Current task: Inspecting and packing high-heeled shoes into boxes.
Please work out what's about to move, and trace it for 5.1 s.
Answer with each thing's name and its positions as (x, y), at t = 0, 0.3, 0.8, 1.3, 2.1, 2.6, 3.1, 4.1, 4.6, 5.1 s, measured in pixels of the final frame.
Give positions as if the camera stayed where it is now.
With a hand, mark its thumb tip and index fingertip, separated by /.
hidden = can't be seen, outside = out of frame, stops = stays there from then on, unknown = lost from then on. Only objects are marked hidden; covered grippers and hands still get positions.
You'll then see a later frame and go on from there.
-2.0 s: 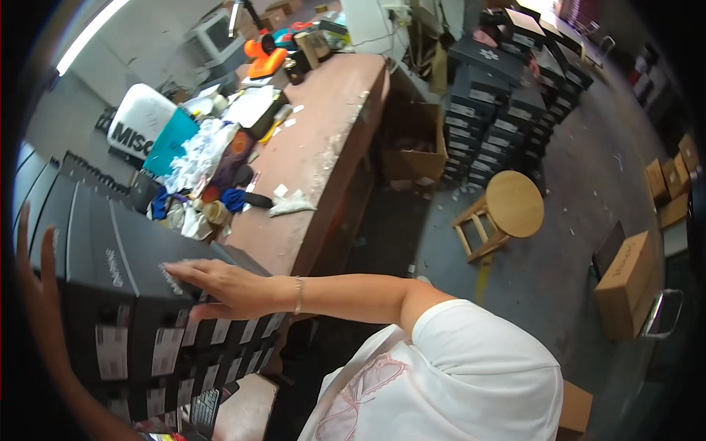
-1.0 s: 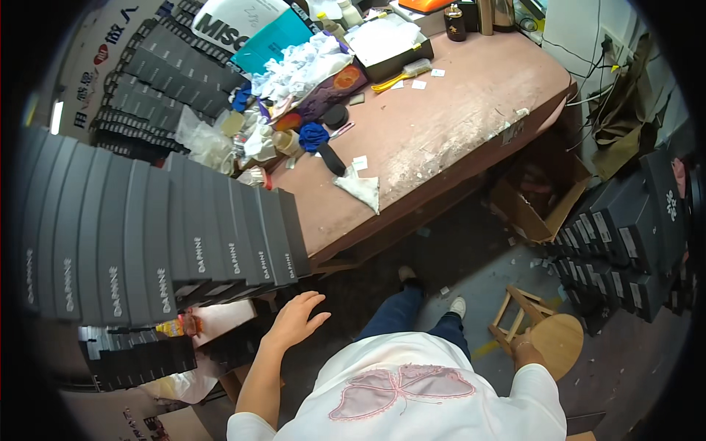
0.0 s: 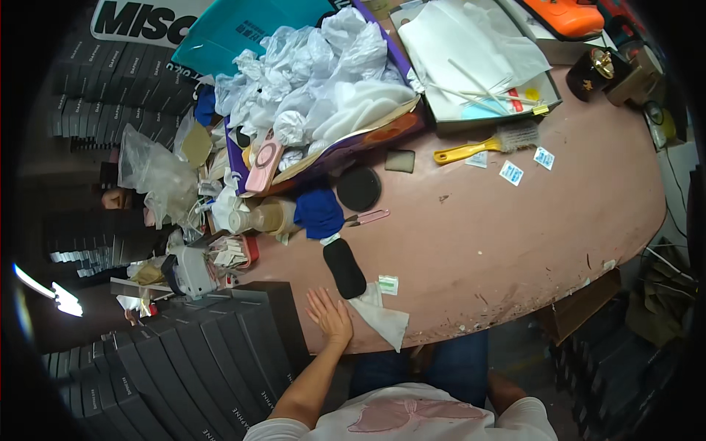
black oblong pad: (344, 268) (344, 268) (344, 268) (338, 268) (291, 254) stops
white wiping cloth: (383, 319) (383, 319) (383, 319) (383, 319) (380, 282) (347, 231) stops
dark gray shoebox base: hidden hidden hidden hidden hidden hidden hidden (409, 349) (403, 327) (400, 326)
dark gray shoebox lid with white interior: hidden hidden hidden hidden hidden hidden hidden (403, 314) (343, 333) (342, 333)
small white paper tag: hidden hidden hidden hidden hidden hidden hidden hidden (393, 282) (378, 276)
left hand: (340, 304)/(319, 290) (346, 295)/(323, 281) (393, 358)/(382, 346) (390, 353)/(381, 345) (394, 345)/(386, 335) outside outside (345, 373)/(346, 343) (368, 339)/(340, 321) (391, 294)/(383, 281)
right hand: (454, 368)/(457, 364) (483, 338)/(483, 335) (435, 335)/(437, 321) (353, 278)/(359, 270) (381, 257)/(369, 248) unknown

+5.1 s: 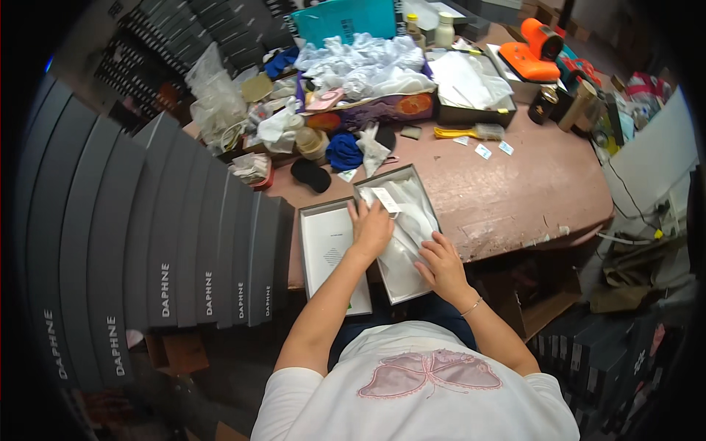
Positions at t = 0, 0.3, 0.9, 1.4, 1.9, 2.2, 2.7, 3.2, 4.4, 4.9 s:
dark gray shoebox base: (403, 234) (420, 252) stops
white high-heeled slingback shoe: hidden hidden hidden (458, 186) (369, 219) (384, 265) (351, 243) (355, 249) (375, 210) (393, 186)
thin white shoe bag: (410, 220) (410, 218) (412, 203) (449, 194) (356, 235) (374, 285) (340, 259) (342, 269) (367, 233) (382, 203)
left hand: (392, 222)/(387, 211) (410, 227)/(403, 219) (427, 251)/(429, 231) (430, 248)/(434, 228) (359, 253)/(376, 224) (342, 256)/(370, 246) (336, 240)/(347, 224) (290, 267)/(316, 229) (314, 250)/(324, 211) (316, 191)/(322, 173)
right hand: (419, 266)/(422, 253) (428, 252)/(430, 245) (430, 195)/(435, 182) (476, 179)/(465, 176) (418, 201)/(407, 194) (395, 214)/(391, 215) (424, 240)/(423, 245) (404, 253)/(394, 231) (445, 235)/(441, 196) (474, 215)/(457, 190)

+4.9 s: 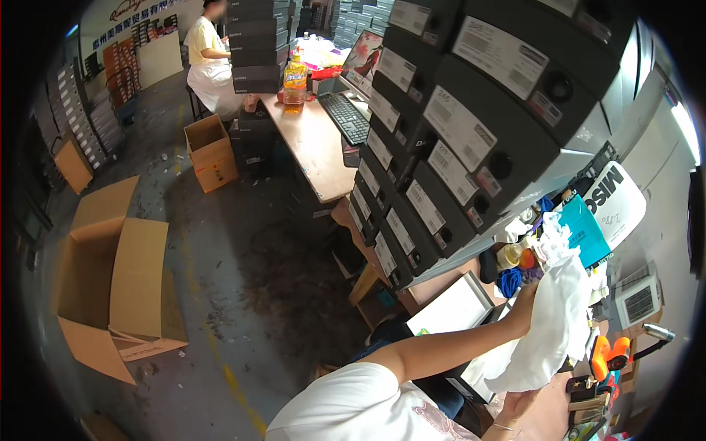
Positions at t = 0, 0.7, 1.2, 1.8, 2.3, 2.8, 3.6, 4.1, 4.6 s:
white high-heeled slingback shoe: (549, 327) (540, 376) (482, 354) (462, 351) (458, 350) (432, 343) (447, 367) (460, 347) (457, 348)
thin white shoe bag: (548, 329) (560, 293) (550, 297) stops
crumpled white paper stuffing: hidden (525, 386) (470, 354) (515, 338) (515, 338) (515, 338) (515, 338) (508, 335) (467, 346)
left hand: (551, 294)/(558, 292) (511, 306)/(499, 300) (475, 359)/(472, 370) (463, 365)/(465, 358) (470, 315)/(472, 324) (461, 306)/(456, 313) (468, 345)/(465, 336) (465, 353)/(464, 345) (452, 366)/(456, 342)
right hand: (542, 377)/(542, 361) (553, 399)/(547, 397) (509, 342)/(516, 338) (517, 344)/(526, 340) (471, 351)/(463, 348) (450, 331)/(436, 339) (463, 384)/(448, 376) (512, 334)/(514, 330) (458, 358)/(467, 354)

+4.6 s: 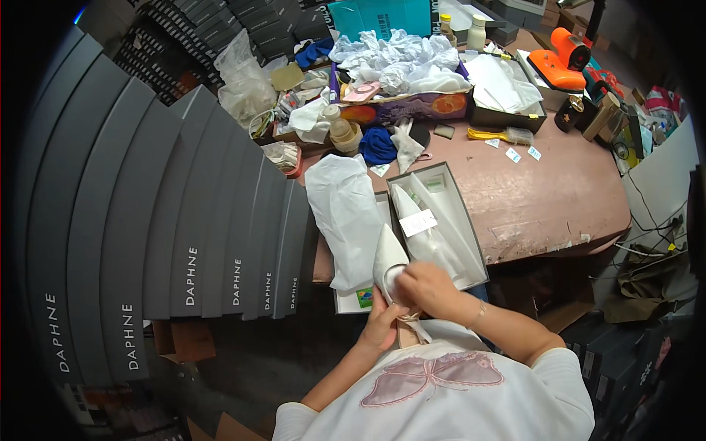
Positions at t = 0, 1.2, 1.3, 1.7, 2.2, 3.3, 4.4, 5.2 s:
white high-heeled slingback shoe: (395, 281) (346, 231) stops
white high-heeled slingback shoe: (427, 239) (408, 241) (396, 231) (399, 239) (407, 292) (431, 278) (391, 264) (393, 301)
thin white shoe bag: (427, 239) (413, 241) (403, 221) (401, 239) (401, 305) (438, 216) (428, 228) (428, 228)
crumpled white paper stuffing: hidden hidden hidden hidden hidden (434, 257) (429, 231) (429, 231)
left hand: (404, 309)/(390, 275) (386, 264)/(389, 250) (376, 259)/(376, 243) (355, 268)/(377, 253) (350, 262)/(378, 268) (420, 274)/(439, 268) (373, 283)/(391, 261) (380, 258)/(373, 238)
right hand: (403, 293)/(403, 283) (412, 256)/(416, 247) (400, 290)/(402, 283) (435, 257)/(431, 231) (453, 295)/(437, 260) (447, 251)/(449, 229) (373, 278)/(378, 264) (386, 324)/(388, 309)

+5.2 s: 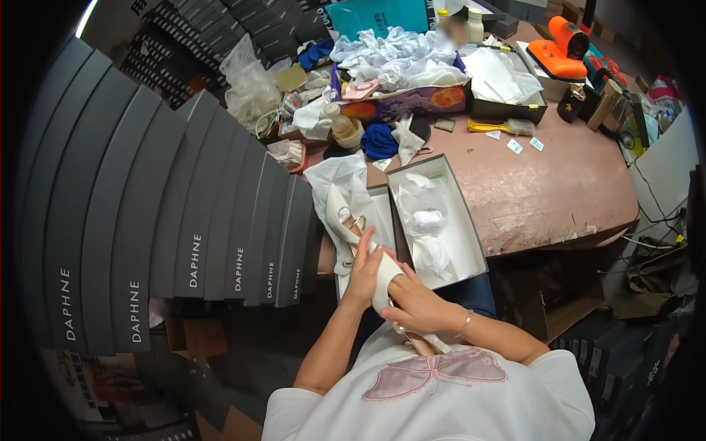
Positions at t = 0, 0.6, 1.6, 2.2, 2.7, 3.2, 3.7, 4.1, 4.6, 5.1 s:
white high-heeled slingback shoe: (392, 290) (390, 292) (389, 277) (398, 274) (399, 254) (372, 250) (381, 250) (383, 251) (388, 248) (374, 249)
crumpled white paper stuffing: (427, 220) (427, 220) (427, 220) (445, 227) (402, 246) hidden hidden hidden hidden hidden
left hand: (378, 248)/(373, 229) (371, 245)/(374, 237) (374, 275)/(386, 268) (401, 295)/(397, 276) (401, 280)/(399, 254) (376, 254)/(401, 243) (379, 253)/(413, 238) (382, 256)/(409, 242) (379, 266)/(404, 268) (361, 279)/(402, 255)
right hand: (382, 312)/(387, 298) (367, 284)/(378, 274) (418, 278)/(407, 270) (449, 242)/(448, 227) (407, 257)/(403, 227) (421, 279)/(412, 243) (404, 317)/(404, 305) (405, 313)/(407, 299) (389, 330)/(408, 310) (399, 291)/(415, 285)

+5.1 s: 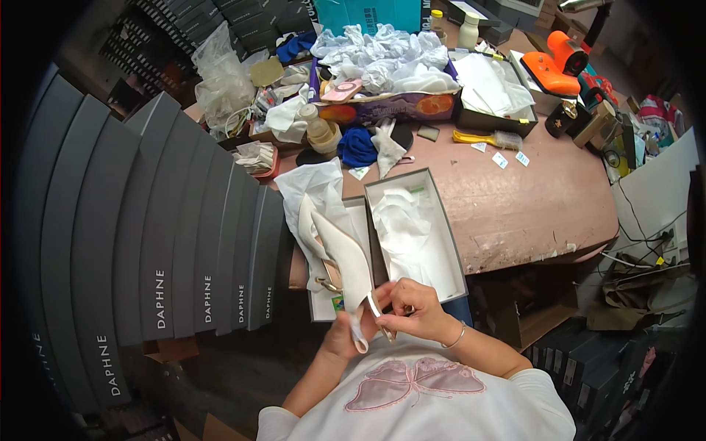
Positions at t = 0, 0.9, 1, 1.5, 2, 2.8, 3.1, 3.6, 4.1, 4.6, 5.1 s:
white wiping cloth: (387, 148) (382, 148) (363, 128) (428, 315) (415, 324) (396, 336) (382, 331) (395, 321) (376, 316) (376, 318) (374, 307)
white high-heeled slingback shoe: (352, 277) (334, 224) (327, 215) (358, 253) (362, 264) (334, 250) (338, 254) (323, 259) (300, 252) stops
left hand: (339, 312)/(382, 281) (346, 259)/(352, 249) (335, 252)/(347, 241) (334, 267)/(372, 276) (346, 281)/(376, 292) (313, 271)/(353, 270) (318, 274)/(357, 275) (349, 284)/(350, 275) (336, 277)/(341, 272) (340, 278)/(346, 276) (334, 279)/(342, 276)
right hand: (379, 321)/(395, 314) (368, 125)/(370, 127) (374, 123)/(375, 117) (431, 316)/(429, 306) (379, 337)/(380, 333) (399, 327)/(397, 318) (386, 312)/(377, 294) (383, 299)/(385, 292) (386, 305)/(382, 293) (381, 312)/(376, 300) (379, 306)/(375, 298)

